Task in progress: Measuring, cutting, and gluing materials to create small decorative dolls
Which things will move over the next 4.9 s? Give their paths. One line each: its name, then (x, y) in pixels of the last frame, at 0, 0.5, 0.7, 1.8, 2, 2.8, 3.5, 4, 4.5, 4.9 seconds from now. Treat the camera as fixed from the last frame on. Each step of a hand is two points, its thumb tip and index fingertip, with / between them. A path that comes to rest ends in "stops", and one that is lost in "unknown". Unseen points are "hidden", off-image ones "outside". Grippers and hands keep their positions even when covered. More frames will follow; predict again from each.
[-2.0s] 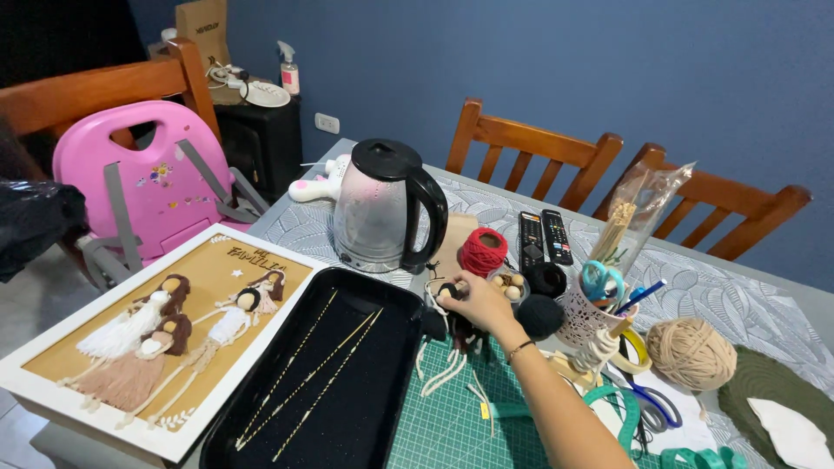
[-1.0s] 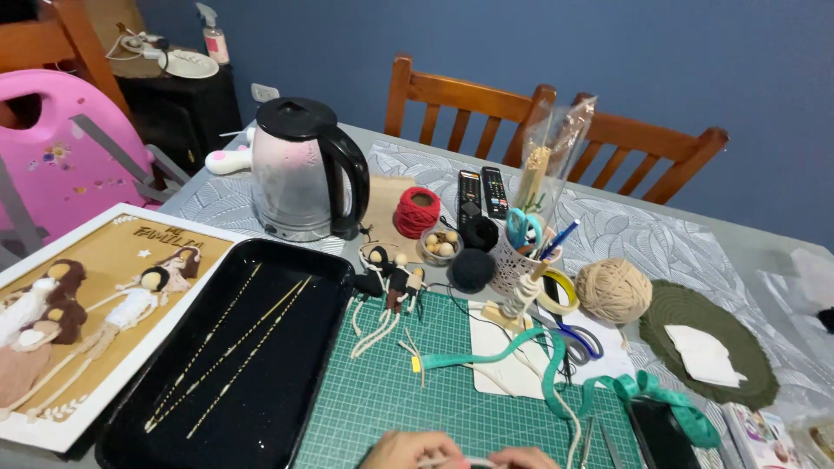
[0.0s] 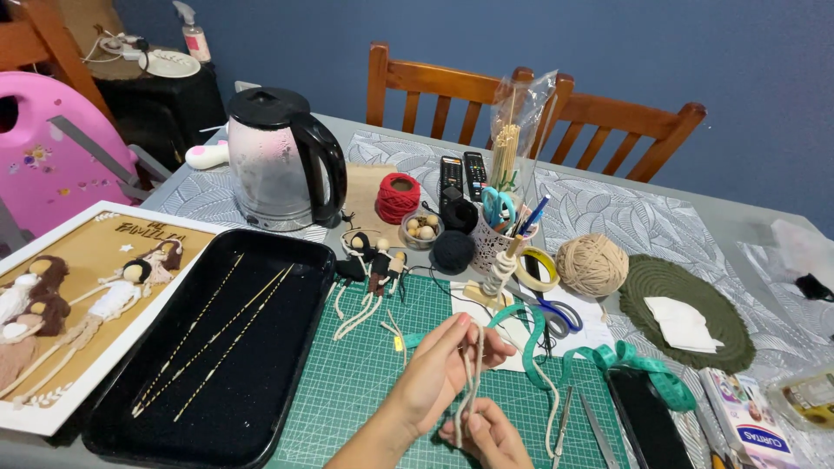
short folded cream cord: (472, 374) (434, 414) (431, 423) (434, 431) (434, 430) (391, 427) (426, 431) (435, 432) (451, 433) (454, 434)
left hand: (466, 317)/(474, 344) (387, 396)/(373, 408) (381, 415)/(365, 429) (379, 431)/(378, 423) (378, 430)/(382, 419) (379, 431)/(382, 426) (381, 434)/(383, 429) (378, 437)/(380, 411) (436, 438)/(434, 431) (434, 431)/(431, 431)
right hand: (470, 417)/(458, 417) (490, 436)/(485, 427) (488, 434)/(490, 433) (494, 436)/(493, 435) (497, 439)/(493, 433) outside/(391, 427) (467, 468)/(465, 438) (514, 433)/(505, 417) (470, 439)/(467, 431) (468, 434)/(467, 432)

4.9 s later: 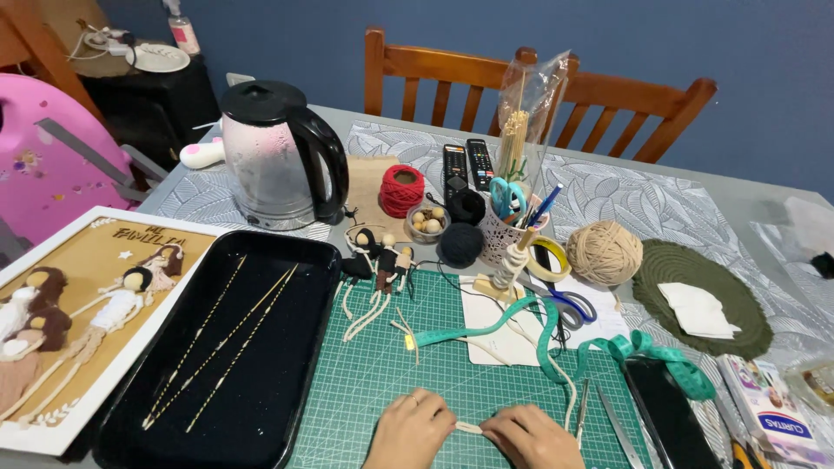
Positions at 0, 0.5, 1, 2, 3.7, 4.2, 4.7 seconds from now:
short folded cream cord: (469, 429) (468, 429) (460, 428) (433, 428) hidden (453, 433) (453, 433)
long cream cord from spool: (566, 379) (566, 379) (566, 379) (566, 379) (566, 379) (566, 379) (515, 282)
left hand: (448, 426)/(445, 425) (451, 432)/(453, 425) (456, 426)/(450, 427) (399, 433)/(400, 423) unknown
right hand: (484, 429)/(483, 426) (484, 427)/(481, 425) (467, 424)/(464, 421) (471, 433)/(463, 419) unknown

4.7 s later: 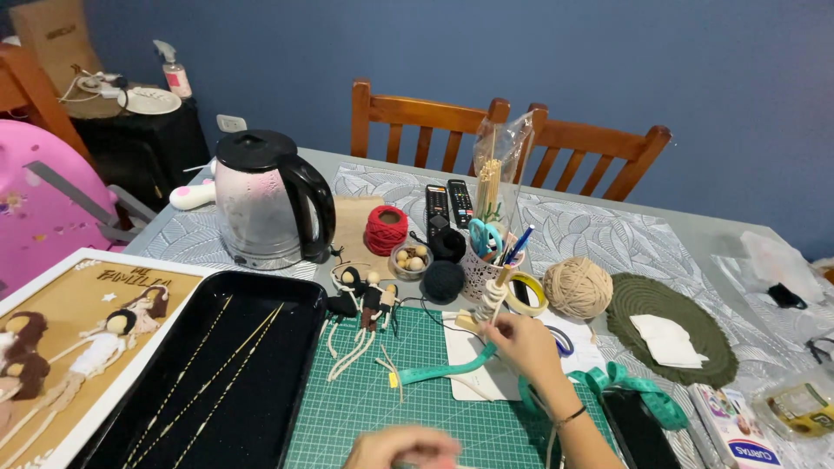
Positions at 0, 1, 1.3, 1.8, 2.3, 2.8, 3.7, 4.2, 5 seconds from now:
long cream cord from spool: (495, 319) (486, 310) (442, 320) (464, 386) (462, 377) (465, 416) (449, 434) (438, 424) (449, 361)
left hand: (452, 467)/(463, 443) (481, 304)/(491, 310) (418, 331)/(429, 349) (450, 415)/(451, 425) (448, 415)/(450, 421) (446, 427)/(451, 426) (446, 447)/(451, 433) (436, 431)/(448, 429) (445, 366)/(452, 379)
right hand: (482, 325)/(491, 339) (482, 283)/(498, 281) (482, 282)/(496, 284) (489, 299)/(500, 274) (492, 275)/(488, 266) (515, 358)/(506, 344) (458, 437)/(453, 424) (444, 428)/(447, 422) (456, 354)/(455, 349)

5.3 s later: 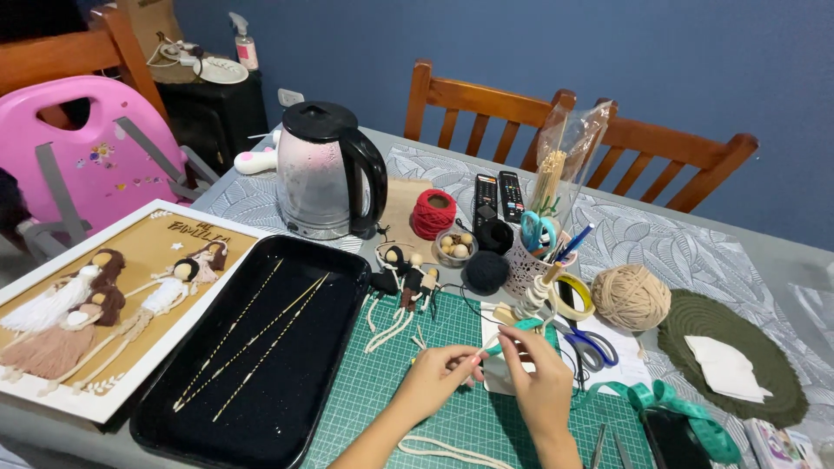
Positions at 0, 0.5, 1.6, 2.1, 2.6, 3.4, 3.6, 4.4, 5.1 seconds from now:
long cream cord from spool: (480, 356) (476, 353) (463, 339) (469, 344) (467, 341) (465, 358) (464, 362) (424, 284) (399, 267)
left hand: (478, 358)/(488, 356) (475, 353)/(490, 357) (455, 329)/(471, 328) (458, 333)/(472, 326) (455, 327)/(467, 325) (467, 340)/(473, 340) (467, 341)/(476, 341) (420, 294)/(424, 291) (391, 276)/(378, 270)
right hand: (502, 343)/(499, 332) (502, 343)/(500, 332) (472, 355)/(474, 344) (461, 359)/(477, 345) (471, 358)/(474, 344) (477, 348)/(473, 325) (464, 346)/(457, 334) (429, 273)/(428, 260) (403, 261)/(410, 243)

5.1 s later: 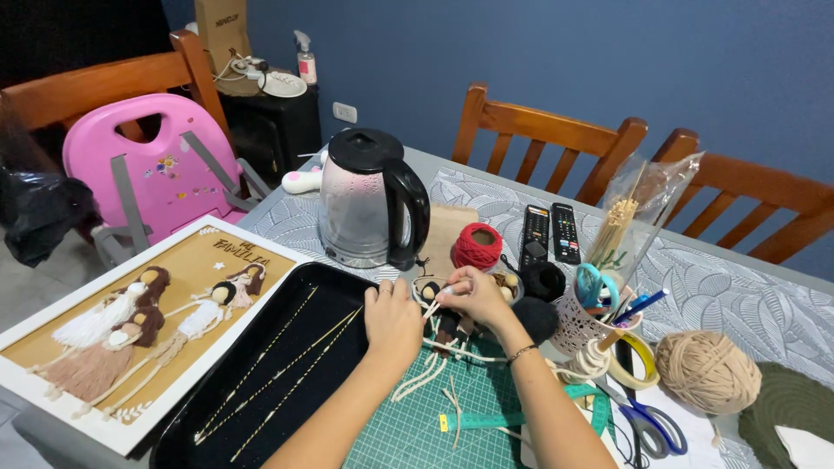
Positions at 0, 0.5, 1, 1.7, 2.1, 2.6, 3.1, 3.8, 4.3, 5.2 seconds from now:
long cream cord from spool: (434, 307) (432, 312) (432, 314) (456, 316) (508, 356) (553, 424) (554, 447) (544, 441) (553, 422) (503, 345)
left hand: (424, 319)/(411, 310) (429, 324)/(414, 314) (424, 322)/(417, 315) (444, 330)/(443, 334) (510, 371)/(514, 359) (548, 426)/(550, 427) (551, 426)/(568, 428) (535, 417)/(554, 419) (409, 319)/(412, 323) (458, 347)/(465, 337)
right hand: (439, 300)/(448, 280) (435, 303)/(447, 285) (434, 302)/(444, 288) (466, 300)/(473, 284) (510, 362)/(521, 332) (552, 436)/(571, 423) outside/(565, 468) (540, 463)/(551, 457) (564, 442)/(569, 439) (512, 357)/(515, 356)

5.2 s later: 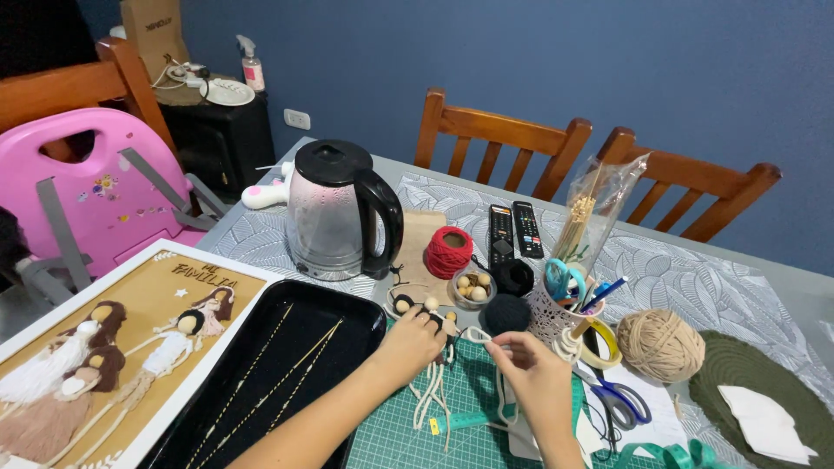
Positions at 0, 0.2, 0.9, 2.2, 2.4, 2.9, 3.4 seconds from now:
long cream cord from spool: (480, 337) (486, 347) (479, 353) (455, 364) stops
cord doll with brown trousers: (429, 320) (436, 334) (462, 373) (457, 361) stops
small cord doll in beige top: (448, 328) (455, 332) (465, 344) stops
left hand: (435, 345)/(441, 335) (440, 372)/(447, 367) (451, 360)/(447, 355) (438, 361)/(446, 351) stops
right hand: (489, 348)/(492, 347) (495, 357)/(499, 356) (491, 363)/(494, 362) (460, 371)/(463, 373) (459, 382)/(460, 372) (461, 379)/(461, 373) (470, 382)/(464, 373)

